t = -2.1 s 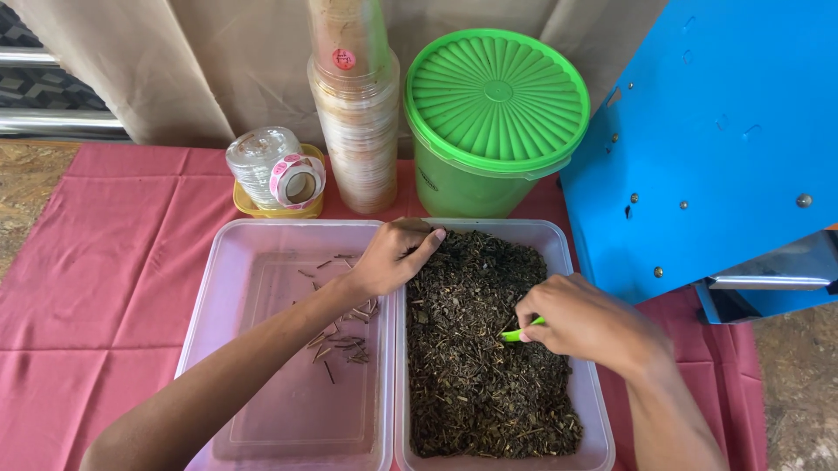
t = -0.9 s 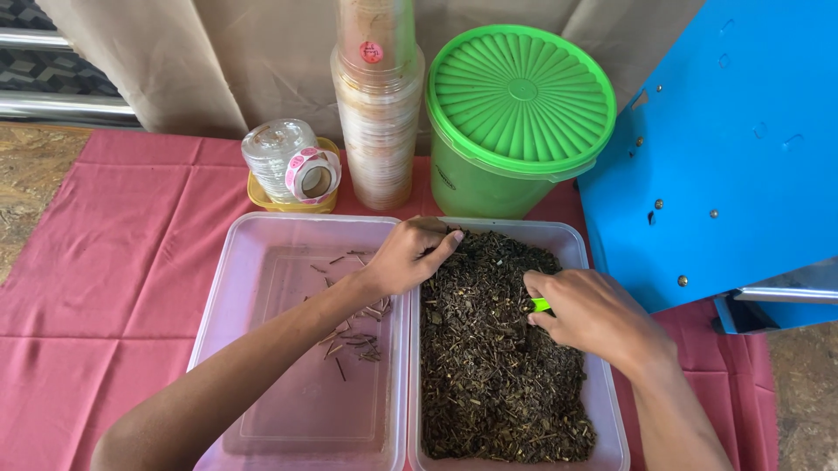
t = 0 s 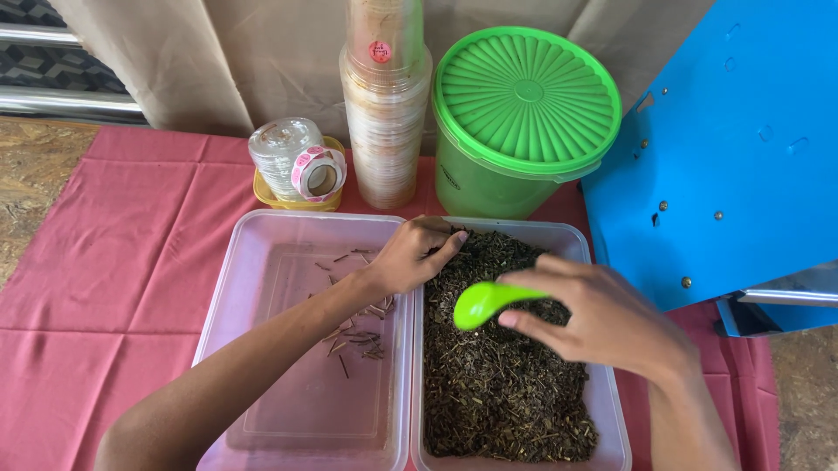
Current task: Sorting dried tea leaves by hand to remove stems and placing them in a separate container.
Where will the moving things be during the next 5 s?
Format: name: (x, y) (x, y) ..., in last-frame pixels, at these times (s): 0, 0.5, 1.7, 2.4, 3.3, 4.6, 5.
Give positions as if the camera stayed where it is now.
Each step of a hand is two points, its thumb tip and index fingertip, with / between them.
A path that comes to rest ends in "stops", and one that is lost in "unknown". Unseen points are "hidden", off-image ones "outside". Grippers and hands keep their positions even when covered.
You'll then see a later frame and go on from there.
green plastic spoon: (495, 298) (455, 368) (476, 295) (473, 247) (492, 232) (563, 289) (526, 326)
right hand: (503, 325)/(495, 284) (464, 380)/(456, 360) (488, 307)/(480, 283) (493, 255)/(481, 241) (515, 241)/(501, 224) (573, 312)/(570, 294) (552, 335)/(549, 346)

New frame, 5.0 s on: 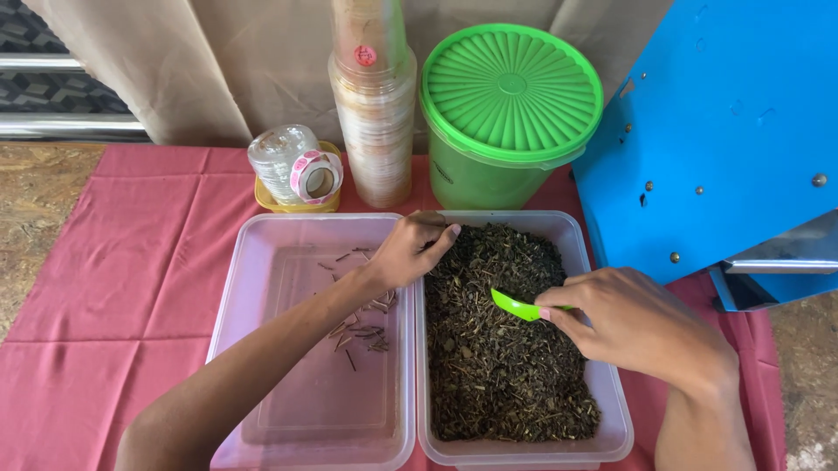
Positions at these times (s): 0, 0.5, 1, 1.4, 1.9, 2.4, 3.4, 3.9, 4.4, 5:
green plastic spoon: (521, 309) (498, 292) (505, 275) (503, 259) (495, 254) (537, 336) (501, 378) (515, 291) (545, 244) (561, 224)
left hand: (458, 229)/(423, 248) (457, 230)/(435, 251) (462, 238)/(443, 251) (461, 230)/(462, 229) stops
right hand: (546, 315)/(545, 326) (524, 293)/(523, 299) (510, 279)/(503, 273) (514, 252)/(503, 236) (493, 251)/(474, 245) (528, 352)/(548, 338) (511, 387)/(490, 387) (526, 283)/(515, 284) (559, 253)/(547, 241) (573, 213)/(572, 215)

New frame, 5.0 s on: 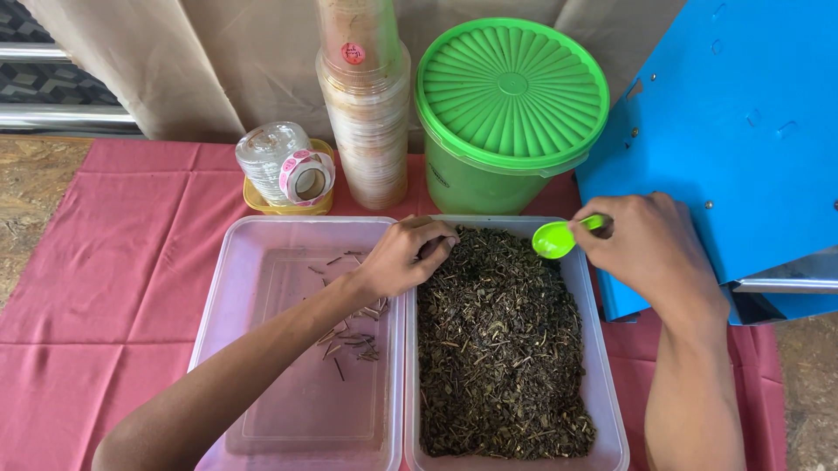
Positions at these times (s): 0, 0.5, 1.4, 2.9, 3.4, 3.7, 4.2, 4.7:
green plastic spoon: (562, 235) (533, 240) (488, 249) (553, 313) (522, 254) (544, 261) (551, 280) (506, 274)
right hand: (575, 225)/(574, 226) (535, 240)/(526, 234) (490, 236)/(487, 247) (530, 253)/(537, 274) (513, 245)/(509, 238) (541, 229)/(541, 229) (551, 250)/(543, 244) (512, 245)/(499, 236)

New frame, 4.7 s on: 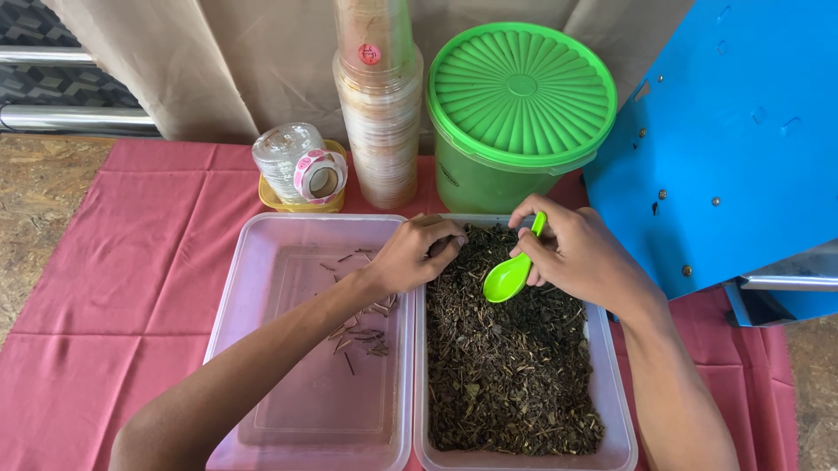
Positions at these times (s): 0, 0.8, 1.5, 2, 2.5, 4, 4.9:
green plastic spoon: (515, 268) (515, 264) (514, 255) (521, 246) (519, 250) (515, 244) (514, 245)
left hand: (462, 244)/(466, 242) (462, 243)/(467, 241) (459, 243)/(470, 236) (463, 255)/(487, 253) (463, 271)/(488, 271) (479, 265)/(484, 262) (476, 262)/(483, 261)
right hand: (521, 240)/(507, 231) (528, 237)/(517, 231) (537, 228)/(528, 220) (551, 221)/(544, 211) (549, 225)/(540, 216) (543, 230)/(536, 220) (543, 233)/(534, 227)

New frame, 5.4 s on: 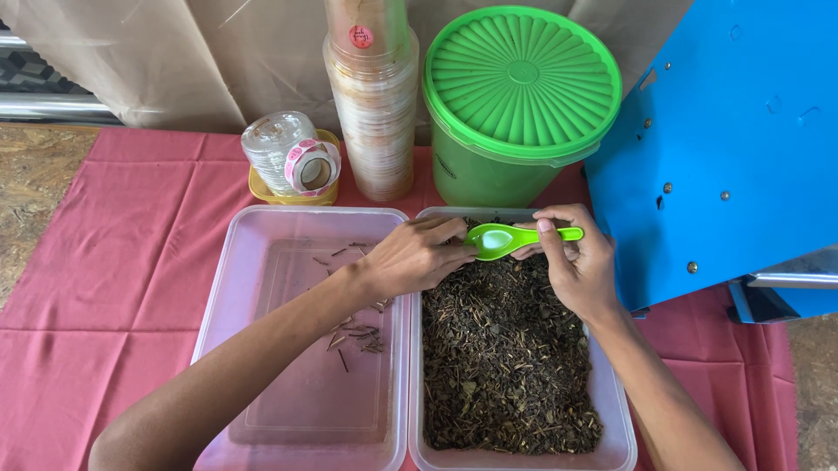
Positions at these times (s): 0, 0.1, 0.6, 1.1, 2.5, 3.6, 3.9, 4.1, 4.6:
green plastic spoon: (512, 238) (512, 239) (515, 237) (512, 237) (572, 247) (561, 258) (531, 254) (520, 252) (524, 251)
left hand: (472, 256)/(473, 252) (471, 254)/(472, 253) (468, 251)/(466, 251) (441, 250)/(448, 246) (469, 239)/(445, 259) (465, 241)/(450, 256) (466, 238)/(462, 242) (464, 244)/(466, 238) (464, 249)/(469, 238)
right hand: (546, 227)/(537, 219) (546, 227)/(537, 219) (552, 222)/(544, 213) (552, 218)/(543, 211) (578, 237)/(581, 218) (575, 231)/(564, 220) (548, 236)/(536, 226) (530, 246)/(522, 237) (540, 243)/(532, 238)

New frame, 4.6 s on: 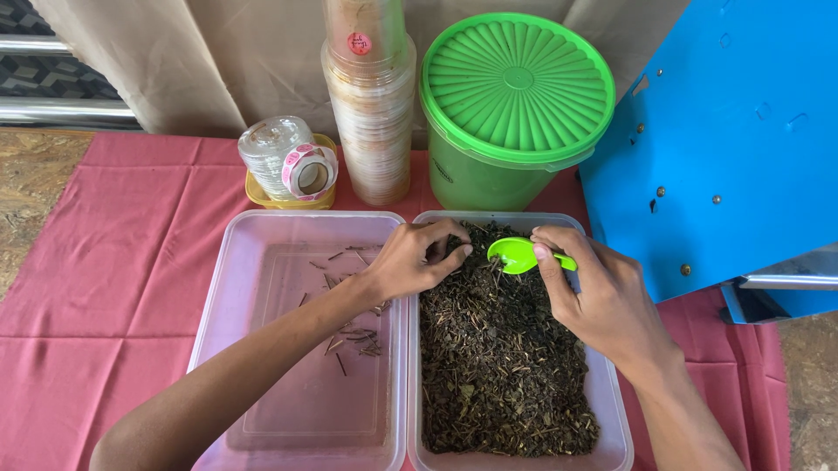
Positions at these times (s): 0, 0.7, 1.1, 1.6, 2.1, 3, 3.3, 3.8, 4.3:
green plastic spoon: (524, 255) (521, 258) (522, 259) (520, 260) (519, 259) (519, 264) (519, 267) (528, 261) (547, 257)
left hand: (463, 253)/(468, 242) (465, 257)/(466, 250) (465, 257)/(463, 254) (468, 263)/(464, 259) (470, 270)/(476, 264) (477, 281)/(478, 265) (476, 282)/(481, 270) (475, 285)/(482, 281) (465, 284)/(484, 279)
right hand: (540, 247)/(532, 242) (532, 248)/(526, 243) (534, 249)/(525, 242) (532, 247)/(526, 241) (534, 247)/(524, 241) (535, 249)/(527, 241) (537, 253)/(529, 241) (546, 242)/(537, 230) (562, 249)/(556, 225)

